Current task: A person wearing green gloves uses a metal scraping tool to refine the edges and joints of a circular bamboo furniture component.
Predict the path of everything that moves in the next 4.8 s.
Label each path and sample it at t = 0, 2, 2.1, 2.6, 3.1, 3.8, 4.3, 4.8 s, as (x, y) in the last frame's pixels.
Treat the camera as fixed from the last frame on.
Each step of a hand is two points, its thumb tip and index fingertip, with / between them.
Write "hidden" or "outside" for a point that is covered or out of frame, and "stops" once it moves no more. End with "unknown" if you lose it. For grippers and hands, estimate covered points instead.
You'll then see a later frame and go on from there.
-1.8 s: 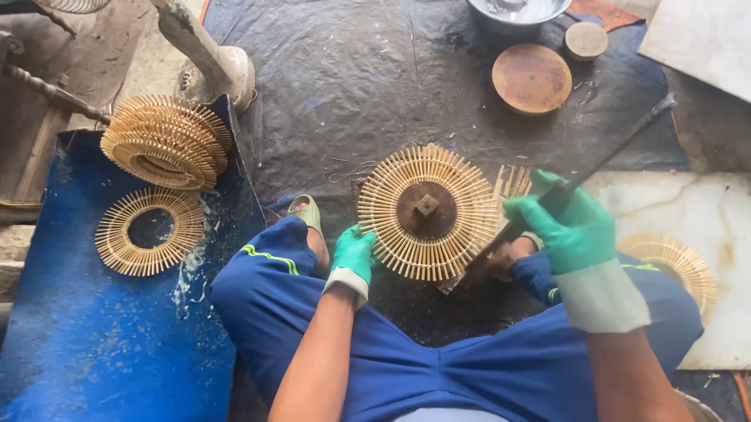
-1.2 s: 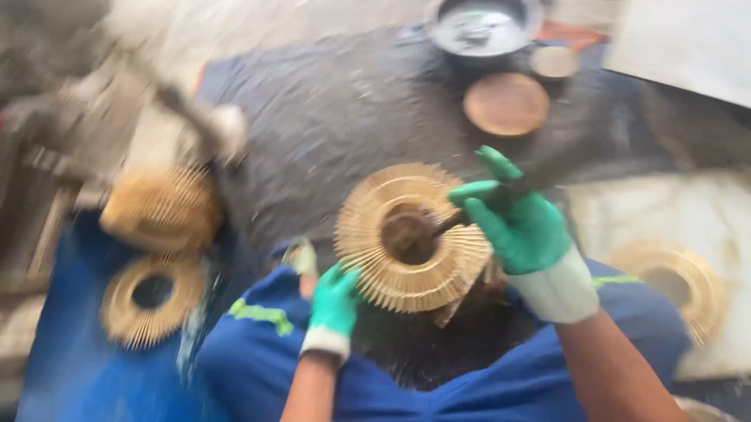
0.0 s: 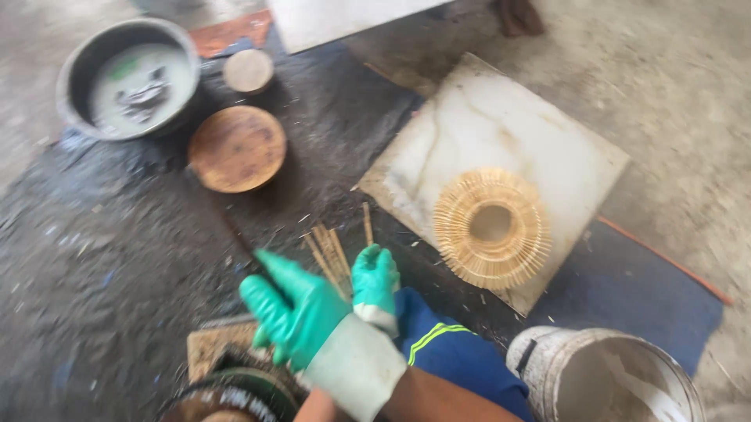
long flat metal scraper: (261, 267) hidden hidden (397, 337) (359, 310) (329, 312) (330, 314) (329, 303)
left hand: (387, 258)/(378, 247) outside outside outside outside outside outside/(292, 421) outside/(304, 421)

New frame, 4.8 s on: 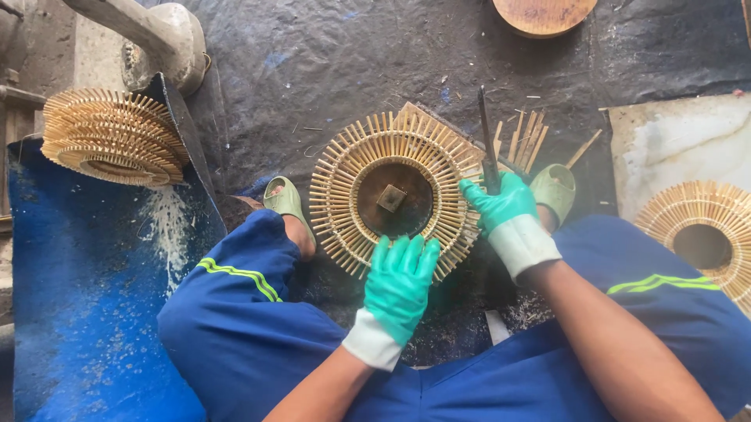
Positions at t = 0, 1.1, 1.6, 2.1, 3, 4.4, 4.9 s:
spoked bamboo ring: (394, 198) (390, 201) (393, 199) (394, 206) (389, 215) (381, 212) (385, 208)
long flat metal scraper: (493, 178) (492, 316) (508, 338) (521, 341) (489, 319) (507, 328) (514, 310)
dark wooden disc with square peg: (393, 199) (395, 200) (398, 198) (400, 206) (391, 214) (382, 209) (386, 208)
left hand: (420, 266)/(430, 241) (421, 218)/(380, 179) (420, 220)/(381, 179) (416, 228)/(387, 176) (415, 241)/(396, 190) (408, 236)/(382, 182) (395, 240)/(394, 186)
right hand: (463, 185)/(478, 188) (487, 273)/(475, 257) (516, 299)/(502, 282) (519, 300)/(500, 285) (478, 277)/(468, 262) (506, 298)/(494, 281) (513, 281)/(502, 263)

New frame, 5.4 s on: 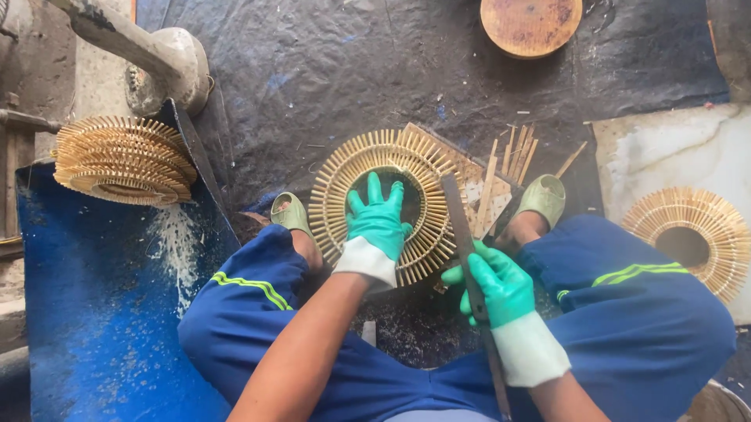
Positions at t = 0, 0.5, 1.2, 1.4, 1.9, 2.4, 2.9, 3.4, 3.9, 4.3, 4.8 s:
spoked bamboo ring: (388, 205) (386, 206) (389, 206) (390, 207) (391, 208) (397, 208) (397, 207) (401, 211) (400, 211) (401, 213) (399, 223)
long flat metal scraper: (478, 299) (498, 314) (501, 320) (504, 320) (514, 325) (492, 305) (521, 317) (514, 318) (512, 324) (511, 324) (544, 234)
dark wooden disc with square peg: (390, 203) (387, 204) (392, 205) (393, 206) (394, 209) (400, 207) (402, 207) (405, 211) (403, 212) (402, 214) (380, 221)
left hand: (410, 232)/(398, 185) (408, 230)/(396, 183) (407, 233)/(403, 185) (407, 235)/(404, 187) (399, 240)/(414, 197) (419, 237)/(388, 182) (416, 241)/(394, 183) (415, 244)/(400, 187) (419, 243)/(406, 188) (420, 242)/(415, 193) (385, 255)/(348, 227)
right hand: (474, 262)/(466, 249) (498, 276)/(487, 263) (504, 286)/(491, 274) (505, 287)/(492, 274) (515, 289)/(502, 274) (484, 261)/(473, 254) (518, 276)/(504, 265) (515, 278)/(503, 267) (512, 283)/(502, 269) (513, 279)/(502, 269) (534, 213)/(537, 193)

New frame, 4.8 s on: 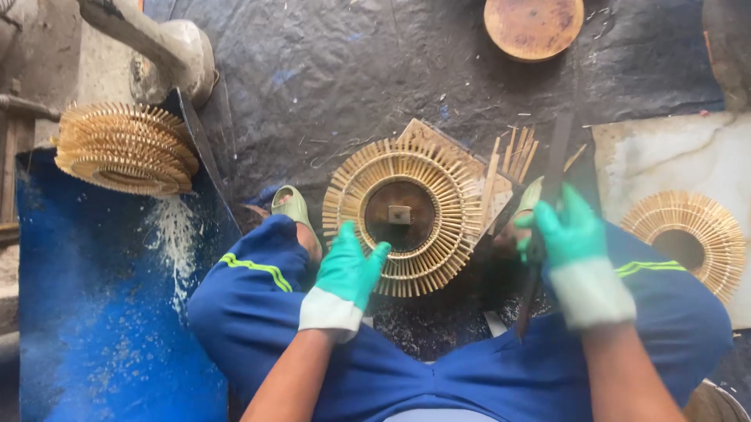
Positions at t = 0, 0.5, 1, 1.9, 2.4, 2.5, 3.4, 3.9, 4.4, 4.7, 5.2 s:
spoked bamboo ring: (401, 216) (406, 228) (398, 225) (389, 212) (373, 199) (387, 170) (388, 217) (381, 223) (367, 211) (337, 207) (395, 213)
long flat metal scraper: (543, 229) hidden hidden (471, 205) stops
dark wooden disc with square peg: (399, 216) (399, 216) (399, 216) (399, 216) (399, 216) (399, 216) (399, 216) (383, 218) (364, 204) (359, 201) (394, 214)
flat bamboo stick: (500, 176) (494, 174) (534, 157) stops
left hand: (386, 247)/(350, 219) (353, 253)/(349, 231) (366, 230)/(353, 207) (365, 245)/(351, 212) (369, 257)/(383, 224) (336, 226)/(349, 194) (398, 241)/(372, 182) (403, 249)/(392, 199) (360, 208)/(358, 185) (264, 176)/(309, 169) (310, 207)/(322, 219)
right hand: (534, 208)/(537, 189) (480, 204)/(486, 202) (398, 186)/(423, 196) (465, 114)/(479, 125) (492, 112)/(501, 104) (489, 123)/(498, 102) (429, 189)/(458, 186) (461, 145)/(479, 128) (462, 150)/(471, 140) (440, 158)/(423, 170) (454, 167)/(458, 173)

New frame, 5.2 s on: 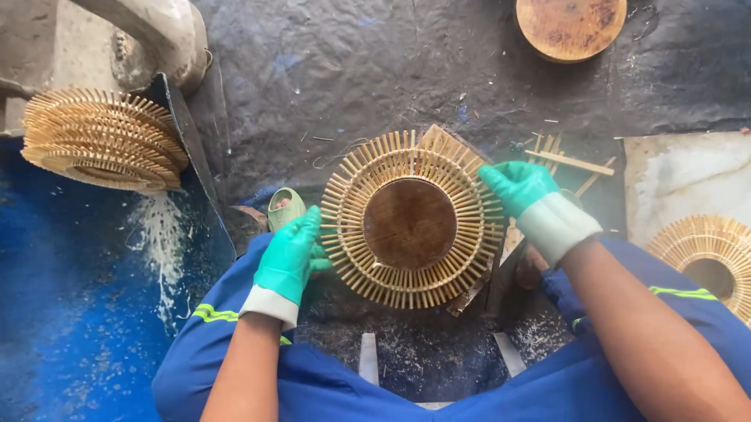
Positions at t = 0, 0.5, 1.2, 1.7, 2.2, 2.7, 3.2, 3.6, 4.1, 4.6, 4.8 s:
spoked bamboo ring: (411, 220) (415, 241) (406, 244) (410, 246) (410, 253) (414, 244) (413, 251) (417, 247) (420, 254) (416, 250) (420, 254)
dark wooden disc with square peg: (410, 224) (414, 242) (403, 246) (406, 250) (408, 257) (411, 247) (412, 257) (419, 252) (419, 258) stops
left hand: (314, 215)/(327, 226) (345, 260)/(330, 273) (405, 237)/(359, 186) (393, 228)/(354, 193) (415, 242)/(378, 182) (400, 232)/(366, 192) (431, 236)/(402, 181) (427, 230)/(397, 178) (344, 203)/(346, 200) (416, 235)/(389, 186) (412, 234)/(387, 190)
right hand: (483, 174)/(486, 179) (507, 155)/(504, 147) (426, 184)/(451, 189) (492, 130)/(505, 157) (438, 194)/(464, 199) (518, 140)/(532, 167) (443, 194)/(464, 201) (438, 184)/(458, 188) (502, 159)/(517, 181) (421, 183)/(442, 188) (423, 183)/(442, 185)

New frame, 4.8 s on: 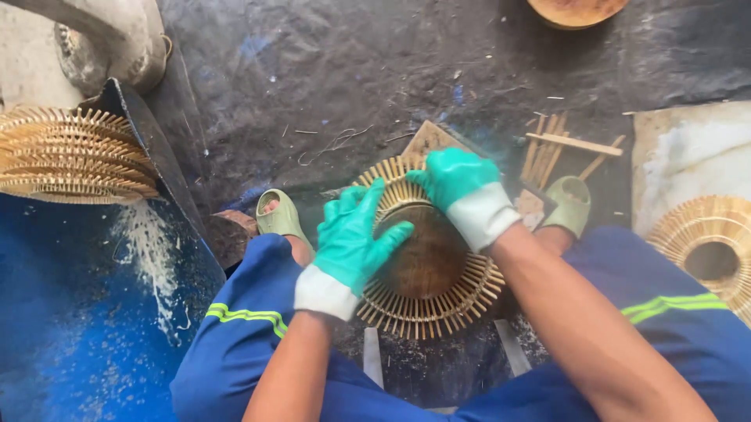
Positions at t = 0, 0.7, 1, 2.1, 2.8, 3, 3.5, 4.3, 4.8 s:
spoked bamboo ring: (417, 246) (412, 249) (415, 243) (415, 242) (413, 236) (418, 237) (411, 224) (415, 239) (402, 227)
dark wooden disc with square peg: (417, 251) (411, 253) (415, 247) (411, 244) (409, 238) (416, 239) (408, 225) (412, 241) (402, 230)
left hand: (406, 231)/(375, 183) (402, 225)/(363, 180) (405, 228)/(367, 181) (372, 213)/(347, 184) (401, 246)/(344, 191) (391, 242)/(346, 195) (323, 223)/(310, 209) (375, 249)/(326, 216) (381, 240)/(319, 200)
right hand: (415, 173)/(436, 172) (443, 189)/(469, 194) (416, 170)/(446, 174) (494, 172)/(512, 188) (475, 210)/(509, 214) (486, 206)/(515, 211) (553, 190)/(554, 209) (466, 189)/(495, 196) (445, 183)/(477, 187)

